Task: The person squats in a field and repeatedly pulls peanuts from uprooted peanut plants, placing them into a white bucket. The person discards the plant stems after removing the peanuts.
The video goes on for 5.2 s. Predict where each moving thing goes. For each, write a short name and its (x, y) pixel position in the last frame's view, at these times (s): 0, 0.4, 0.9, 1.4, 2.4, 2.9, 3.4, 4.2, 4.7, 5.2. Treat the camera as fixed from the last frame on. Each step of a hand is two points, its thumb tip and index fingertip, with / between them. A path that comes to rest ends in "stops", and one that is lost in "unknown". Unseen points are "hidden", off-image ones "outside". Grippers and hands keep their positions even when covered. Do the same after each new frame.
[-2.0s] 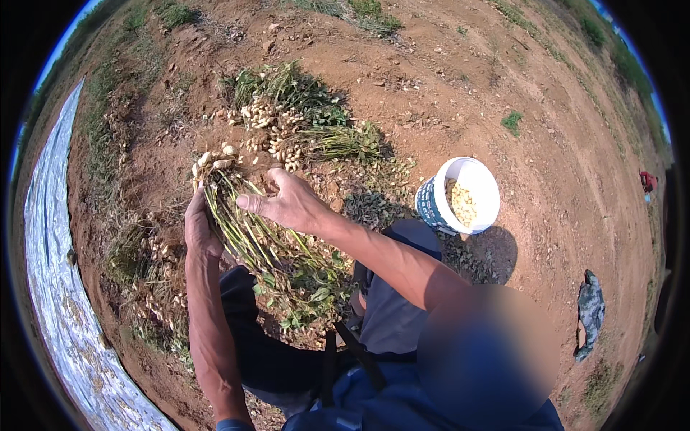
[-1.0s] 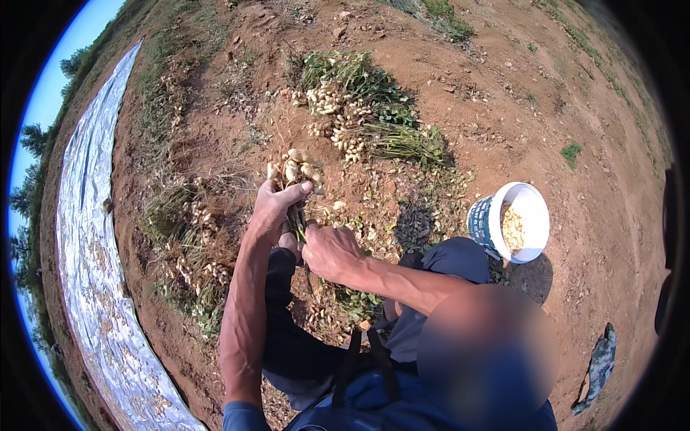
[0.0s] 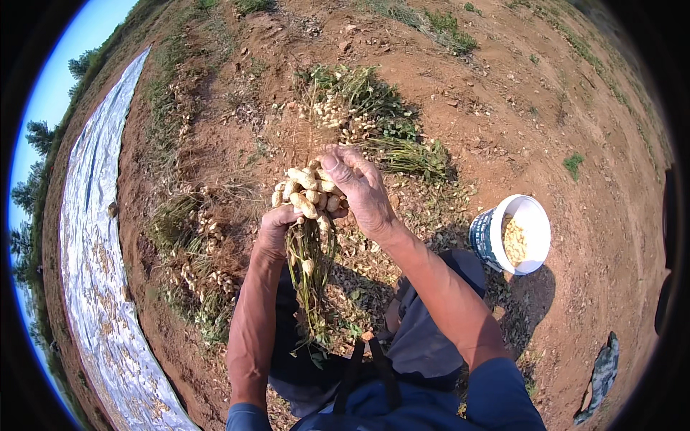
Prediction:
uprooted peanut plant: (307, 237) (314, 234) (325, 237) (323, 247) (310, 257) (320, 256) (323, 257) (312, 250) (322, 245) (330, 248)
left hand: (293, 210)/(313, 192) (315, 193)/(328, 180) (328, 190)/(332, 188) (332, 193)/(335, 193) (330, 202)/(335, 203) (340, 196)/(342, 198) (340, 196)/(341, 201) (302, 185)/(322, 187) (310, 197)/(344, 192) (332, 207)/(362, 206)
right hand: (329, 158)/(321, 158) (343, 150)/(334, 162) (308, 180)/(333, 147) (314, 179)/(328, 165) (308, 190)/(328, 179) (336, 154)/(339, 162) (400, 115)/(402, 131) (523, 214)/(539, 205) (364, 152)/(348, 159) (346, 175)/(341, 177)

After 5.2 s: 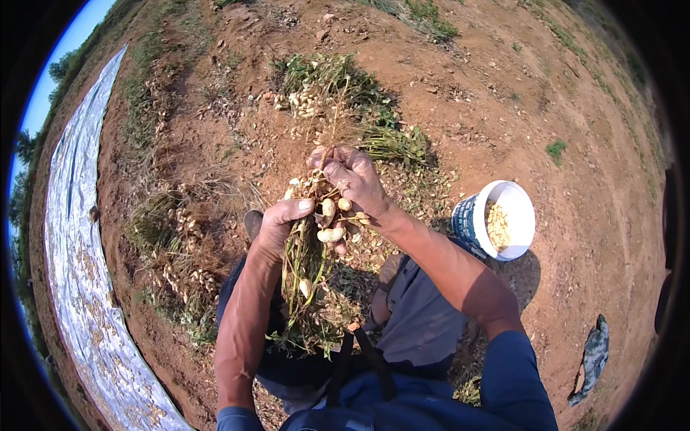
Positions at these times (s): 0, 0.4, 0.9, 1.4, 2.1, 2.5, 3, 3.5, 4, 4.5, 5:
uprooted peanut plant: (306, 242) (313, 240) (313, 235) (312, 237) (312, 236) (308, 235) (298, 236) (287, 244) (298, 247) (298, 247) (334, 250)
left hand: (305, 199)/(338, 197) (326, 212)/(336, 189) (311, 186)/(328, 185) (302, 188)/(329, 196) (323, 183)/(325, 186) (303, 173)/(316, 197) (282, 164)/(308, 183) (293, 184)/(310, 204) (310, 178)/(323, 193) (325, 193)/(331, 202) (369, 198)/(372, 207)
right hand: (319, 165)/(315, 168) (334, 162)/(334, 157) (316, 159)/(307, 159) (317, 157)/(312, 167) (321, 153)/(323, 165) (317, 141)/(316, 159) (310, 166)/(308, 166) (322, 203)/(322, 190) (325, 187)/(322, 175) (338, 202)/(330, 188) (394, 200)/(377, 184)

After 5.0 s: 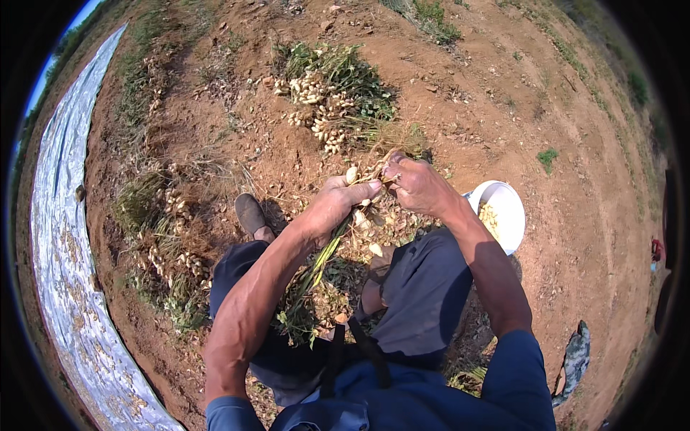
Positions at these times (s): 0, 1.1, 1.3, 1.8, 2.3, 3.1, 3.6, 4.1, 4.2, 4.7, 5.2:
uprooted peanut plant: (336, 235) (293, 220) (289, 219) (288, 220) (299, 217) (312, 220) (281, 211) (291, 208) (298, 207) (305, 217) (307, 207)
handful of peanut pods: hidden hidden hidden hidden hidden (360, 182) (354, 172) (320, 187) (326, 186) (353, 162) (351, 158)
left hand: (378, 184)/(380, 193) (274, 135)/(305, 160) (277, 137)/(307, 158) (296, 143)/(308, 159) (286, 141)/(314, 157) (302, 139)/(321, 162) (257, 131)/(273, 144) (277, 139)/(291, 146) (287, 141)/(294, 145) (303, 157)/(306, 144) (321, 164)/(320, 141)
right hand: (398, 189)/(382, 172) (383, 171)/(376, 136) (313, 206)/(307, 137) (313, 191)/(310, 180) (320, 174)/(314, 172) (345, 166)/(347, 189) (353, 161)/(339, 162) (309, 156)/(307, 167) (308, 160)/(308, 164) (361, 132)/(353, 157) (347, 127)/(335, 141)

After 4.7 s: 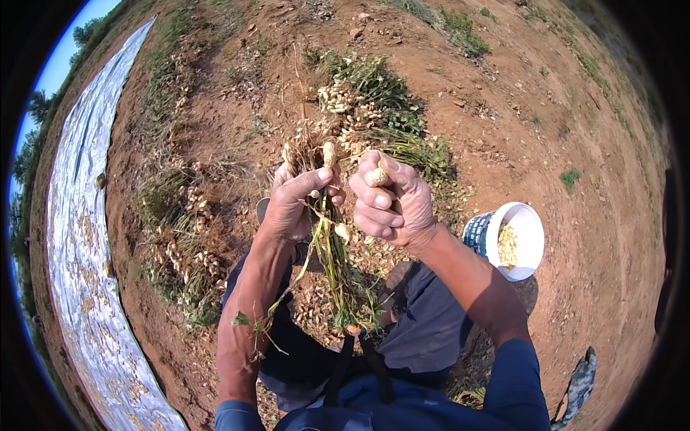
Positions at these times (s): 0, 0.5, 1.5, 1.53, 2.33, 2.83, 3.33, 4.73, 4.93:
uprooted peanut plant: (327, 232) (329, 222) (302, 222) (303, 221) (290, 169) (296, 178) (292, 178) (296, 211) (270, 202)
handful of peanut pods: (378, 182) (376, 175) (374, 188) (370, 189) (352, 278) (348, 202) (346, 228) (414, 213) (506, 201)
left hand: (328, 172)/(332, 159) (346, 180)/(346, 156) (303, 154)/(302, 155) (304, 154)/(302, 155) (304, 155)/(291, 149) (311, 165)/(304, 157) (311, 163)/(298, 160) (299, 142)/(298, 155) (250, 140)/(247, 147)
right hand: (388, 152)/(378, 177) (374, 144)/(361, 158) (368, 160)/(351, 179) (363, 162)/(348, 184) (323, 249)/(334, 263) (344, 165)/(332, 192) (329, 202)/(332, 225) (410, 181)/(390, 197) (514, 182)/(500, 182)

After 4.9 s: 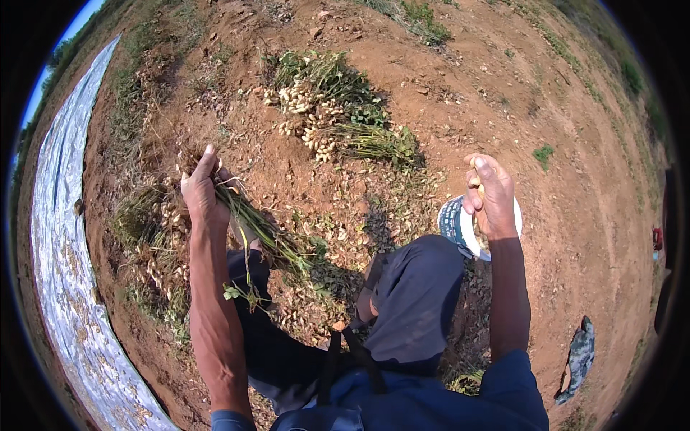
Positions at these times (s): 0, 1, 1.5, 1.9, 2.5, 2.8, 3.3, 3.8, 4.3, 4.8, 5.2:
uprooted peanut plant: (239, 207) (423, 219) (476, 384) hidden hidden hidden hidden hidden hidden hidden hidden
uprooted peanut plant: hidden hidden hidden hidden hidden hidden (346, 143) (346, 139) (340, 133) (303, 165) (264, 172)
uprooted peanut plant: (361, 141) (361, 141) (361, 141) (361, 141) (361, 141) (361, 157) (375, 197) stops
left hand: (215, 147)/(213, 155) (356, 196)/(336, 177) (336, 202)/(328, 182) (356, 219)/(356, 193) (339, 243)/(343, 225) (333, 238)/(334, 223) (337, 237)/(338, 223) (334, 243)/(337, 227) (327, 215)/(327, 206) (282, 142)/(288, 157) (251, 149)/(262, 150)
right hand: (483, 162)/(469, 164) (409, 224)/(412, 206) (490, 388)/(499, 380) (436, 316)/(439, 311) (364, 154)/(366, 139) (362, 170)/(367, 159) (347, 180)/(352, 163) (347, 149)/(351, 136) (328, 125)/(339, 120) (298, 187)/(305, 174) (304, 168)/(310, 149)

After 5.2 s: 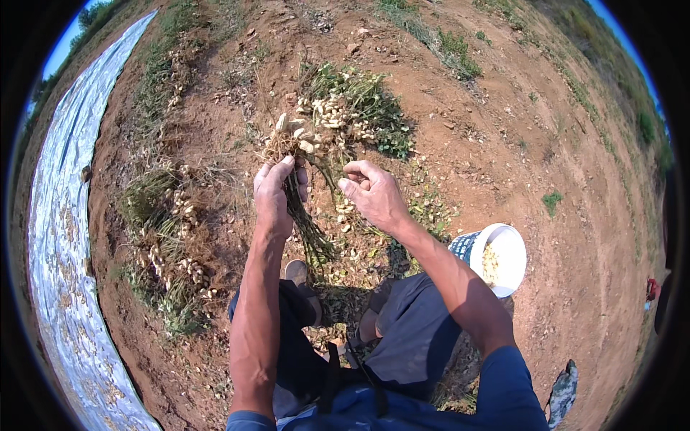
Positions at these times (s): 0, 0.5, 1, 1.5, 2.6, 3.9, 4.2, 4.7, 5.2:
uprooted peanut plant: (293, 183) (308, 191) (303, 195) (339, 208) (338, 207) (334, 216) (333, 211) (316, 206) (294, 188)
left hand: (288, 159)/(298, 162) (313, 158)/(307, 155) (319, 177)/(312, 169) (356, 177)/(351, 177) (355, 180)/(354, 176) (330, 170)/(334, 195) (341, 173)/(340, 197) (358, 192)/(348, 197) (355, 180)/(350, 143)
right hand: (337, 187)/(343, 168) (325, 215)/(331, 209) (338, 212)/(340, 209) (359, 147)/(350, 144) (356, 148)/(348, 158) (412, 130)/(398, 149) (493, 180)/(486, 190) (478, 231)/(481, 228) (389, 164)/(362, 172)

